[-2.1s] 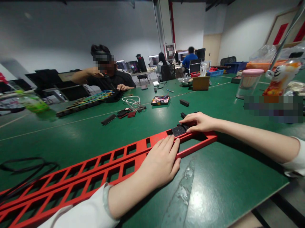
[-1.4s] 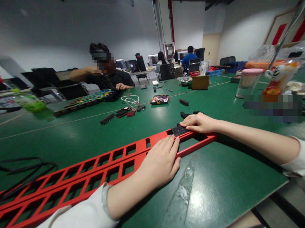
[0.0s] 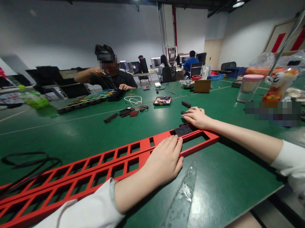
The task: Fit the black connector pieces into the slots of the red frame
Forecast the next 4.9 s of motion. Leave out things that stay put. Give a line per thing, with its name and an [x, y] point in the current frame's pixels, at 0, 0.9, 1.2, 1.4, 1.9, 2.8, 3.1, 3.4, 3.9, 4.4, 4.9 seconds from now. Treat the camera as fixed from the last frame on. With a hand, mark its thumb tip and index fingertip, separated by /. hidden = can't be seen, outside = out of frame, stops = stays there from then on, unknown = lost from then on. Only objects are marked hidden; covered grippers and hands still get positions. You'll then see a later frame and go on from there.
black connector piece: [185, 116] [193, 124] [193, 122] [193, 123] [193, 124] stops
right hand: [185, 118]/[183, 119] [193, 131]/[190, 123] [191, 130]/[190, 121] [192, 132]/[190, 122] [192, 132]/[189, 123] [194, 131]/[187, 118] [195, 132]/[188, 122] stops

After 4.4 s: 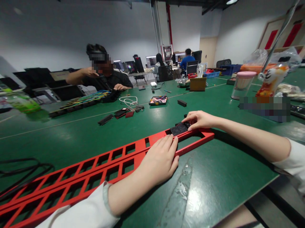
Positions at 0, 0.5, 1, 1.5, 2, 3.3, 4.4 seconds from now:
black connector piece: hidden hidden hidden hidden hidden [178, 133] [177, 146]
left hand: [179, 156]/[179, 140] [178, 156]/[178, 140] [178, 156]/[178, 139] [178, 156]/[178, 139] [178, 158]/[178, 141] [178, 158]/[173, 141] [177, 158]/[172, 141]
right hand: [189, 131]/[182, 123] [189, 131]/[182, 123] [188, 131]/[183, 126] [187, 137]/[184, 128] [181, 123]/[178, 119] [183, 141]/[174, 126] [182, 152]/[171, 143]

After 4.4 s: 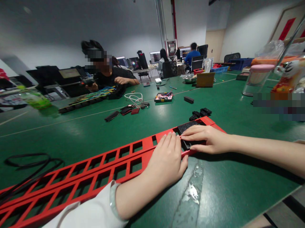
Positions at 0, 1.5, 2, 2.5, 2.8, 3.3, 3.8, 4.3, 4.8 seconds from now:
right hand: [193, 151]/[181, 141] [191, 156]/[181, 143] [191, 154]/[181, 142] [191, 153]/[181, 143] [192, 151]/[183, 140] [191, 151]/[179, 141] [192, 150]/[179, 143] [192, 153]/[181, 143] [193, 151]/[187, 148]

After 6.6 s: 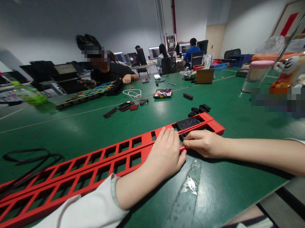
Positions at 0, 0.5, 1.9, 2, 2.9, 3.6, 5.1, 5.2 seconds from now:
left hand: [185, 151]/[179, 134] [186, 151]/[183, 138] [179, 135]/[181, 136] [179, 134]/[180, 136] [177, 135]/[179, 138] [179, 134]/[179, 137] stops
right hand: [189, 150]/[185, 149] [190, 150]/[183, 146] [189, 148]/[183, 146] [189, 148]/[183, 146] [189, 148]/[184, 146] [190, 138]/[182, 136] [195, 114]/[189, 115] [194, 114]/[190, 116]

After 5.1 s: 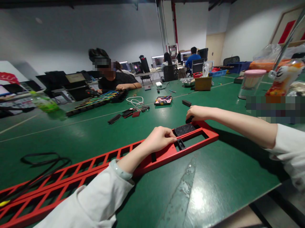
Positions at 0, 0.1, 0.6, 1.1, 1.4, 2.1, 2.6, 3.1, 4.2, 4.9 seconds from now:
black connector piece: [189, 119] [189, 120] [186, 126] [185, 128] [185, 130] [187, 137] [186, 140] [186, 140] hidden [186, 141]
left hand: [176, 140]/[176, 142] [177, 140]/[176, 142] [177, 139]/[177, 141] [177, 139]/[178, 141] [178, 140]/[177, 141] [179, 141]/[176, 142] [181, 141]/[176, 142] [181, 137]/[176, 140] [201, 146]/[198, 150] [174, 143]/[172, 124]
right hand: [192, 121]/[187, 122] [191, 120]/[187, 122] [188, 130]/[181, 122] [188, 131]/[180, 126] [189, 135]/[184, 136] [191, 146]/[181, 134] [191, 149]/[179, 137] [190, 148]/[180, 138] [190, 149]/[180, 140] [190, 148]/[179, 137]

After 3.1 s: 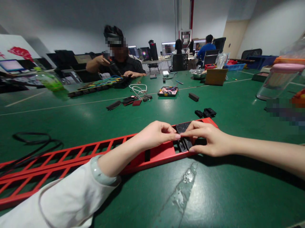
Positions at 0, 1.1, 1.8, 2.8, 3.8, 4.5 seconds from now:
left hand: [182, 138]/[175, 140] [213, 165]/[204, 164] [172, 143]/[173, 120] [180, 144]/[176, 125] stops

